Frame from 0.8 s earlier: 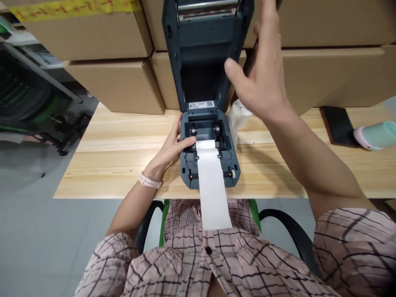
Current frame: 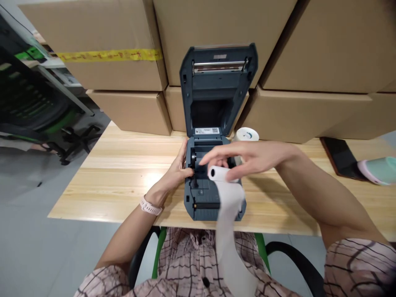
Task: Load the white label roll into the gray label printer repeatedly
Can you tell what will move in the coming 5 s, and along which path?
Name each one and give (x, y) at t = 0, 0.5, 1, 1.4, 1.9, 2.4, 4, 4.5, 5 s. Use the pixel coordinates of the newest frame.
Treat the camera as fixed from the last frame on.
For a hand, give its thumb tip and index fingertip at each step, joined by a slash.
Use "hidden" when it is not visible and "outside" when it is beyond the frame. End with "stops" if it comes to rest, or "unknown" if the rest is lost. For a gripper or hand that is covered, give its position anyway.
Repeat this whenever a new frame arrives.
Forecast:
gray label printer: (212, 153) (211, 154) (210, 156) (209, 156) (209, 151) (211, 151) (212, 154) (215, 173) (214, 175)
large white label roll: (246, 138) (246, 138) (240, 141) (245, 145) (207, 164) (208, 162) (210, 161) hidden hidden
small white paper roll: (220, 174) (270, 159) stops
left hand: (195, 173)/(187, 137) (198, 171)/(186, 138) (195, 172)/(186, 139) (195, 173)/(189, 137) (192, 175)/(188, 137) (194, 173)/(189, 137) (177, 147)/(185, 138) (207, 217)/(215, 182) (202, 212)/(216, 191)
right hand: (226, 179)/(202, 165) (267, 166)/(257, 148) (242, 150)/(236, 130) (253, 160)/(227, 134) (202, 182)/(201, 161) (210, 189)/(199, 162) (264, 75)/(244, 54) (240, 219)/(223, 180) (237, 201)/(236, 175)

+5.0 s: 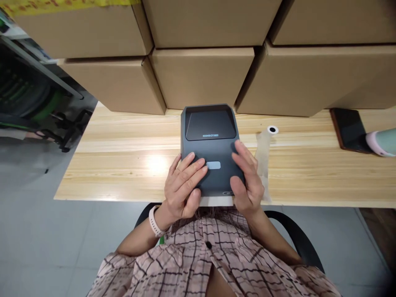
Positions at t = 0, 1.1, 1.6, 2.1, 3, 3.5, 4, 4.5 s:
gray label printer: (210, 153) (211, 152) (212, 152) (214, 144) (209, 128) stops
large white label roll: hidden hidden hidden hidden (201, 139) (250, 119) (249, 116) (247, 115)
left hand: (198, 189)/(212, 168) (199, 204)/(207, 219) (188, 192)/(177, 165) (165, 175)/(173, 140) (194, 150)/(181, 116) (192, 153)/(182, 116) stops
right hand: (234, 177)/(233, 151) (217, 193)/(211, 168) (243, 192)/(247, 159) unknown

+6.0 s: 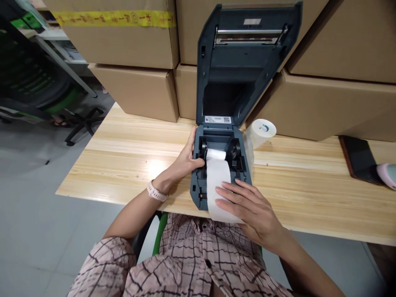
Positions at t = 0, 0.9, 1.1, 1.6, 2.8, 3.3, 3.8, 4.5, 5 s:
gray label printer: (220, 140) (221, 139) (221, 139) (221, 139) (222, 140) (221, 141) (223, 148) (225, 165) (227, 168)
left hand: (208, 161)/(196, 125) (213, 159)/(196, 124) (214, 159)/(197, 123) (214, 160)/(197, 123) (212, 160)/(197, 124) (200, 139)/(200, 124) (179, 127)/(191, 125) (208, 202)/(220, 185) (218, 225)/(217, 253)
right hand: (238, 208)/(217, 204) (238, 215)/(221, 209) (238, 216)/(220, 208) (229, 251)/(215, 215) (211, 254)/(210, 199) outside/(215, 233) unknown

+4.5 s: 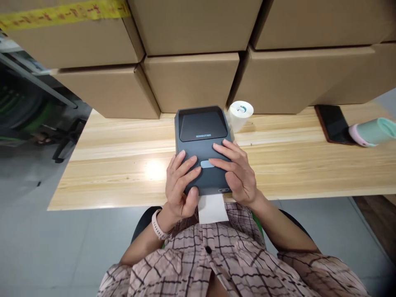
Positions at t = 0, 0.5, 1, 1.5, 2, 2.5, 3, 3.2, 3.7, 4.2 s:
gray label printer: (204, 150) (206, 153) (204, 152) (206, 142) (202, 131) (203, 128) (203, 128) stops
small white paper roll: (202, 146) (202, 146) (202, 146) (202, 146) (202, 146) (202, 146) (201, 149) (200, 151) (270, 129) (259, 132)
left hand: (193, 188)/(201, 170) (208, 208)/(212, 233) (166, 198)/(178, 200) (166, 129)/(164, 110) (194, 148)/(180, 120) (192, 149)/(178, 118) (186, 152)/(176, 116) stops
right hand: (228, 174)/(209, 161) (228, 172)/(209, 163) (208, 184)/(205, 173) (246, 159)/(256, 71) (217, 33)/outside (201, 142)/(197, 146) (206, 146)/(192, 148) (207, 148)/(189, 148) (261, 136)/(256, 127) (244, 127)/(239, 103)

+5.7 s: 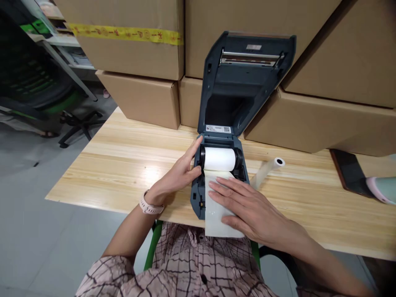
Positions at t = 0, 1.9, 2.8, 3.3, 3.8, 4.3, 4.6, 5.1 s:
gray label printer: (221, 147) (229, 152) (227, 171) (228, 174) (230, 173) (229, 174) (240, 174) (228, 149)
left hand: (201, 169)/(204, 136) (178, 135)/(186, 133) (217, 214)/(220, 197) (208, 228)/(209, 258) (185, 218)/(195, 227) (207, 217)/(190, 180) (197, 218)/(192, 174) (212, 161)/(198, 131)
right hand: (221, 220)/(206, 194) (375, 70)/(277, 54) (260, 214)/(239, 192) (255, 212)/(238, 194) (241, 222)/(227, 193) (245, 220)/(258, 186) (278, 249)/(274, 181) (258, 91)/(312, 22)

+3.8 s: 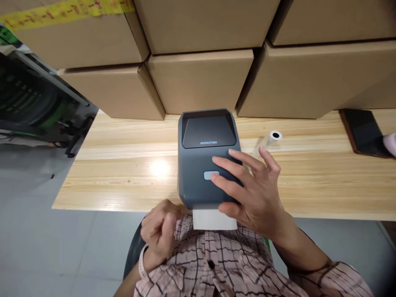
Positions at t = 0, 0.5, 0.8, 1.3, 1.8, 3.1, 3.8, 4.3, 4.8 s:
gray label printer: (210, 159) (210, 161) (213, 160) (209, 133) (208, 132) (206, 137) (206, 135) stops
small white paper roll: (274, 138) (274, 138) (274, 138) (274, 138) (274, 138) (274, 138) (214, 158) (200, 158) (199, 150)
left hand: (173, 211)/(184, 217) (197, 206)/(176, 172) (178, 211)/(171, 167) (196, 149)/(180, 118) (193, 155)/(179, 120) (190, 157)/(180, 117) (189, 157)/(183, 119) (190, 156)/(184, 120) (195, 156)/(187, 120)
right hand: (220, 211)/(211, 180) (233, 205)/(243, 169) (260, 234)/(255, 161) (218, 50)/outside (196, 138)/(175, 100) (262, 123)/(255, 95) (211, 168)/(200, 151) (207, 177)/(198, 167) (220, 211)/(210, 198)

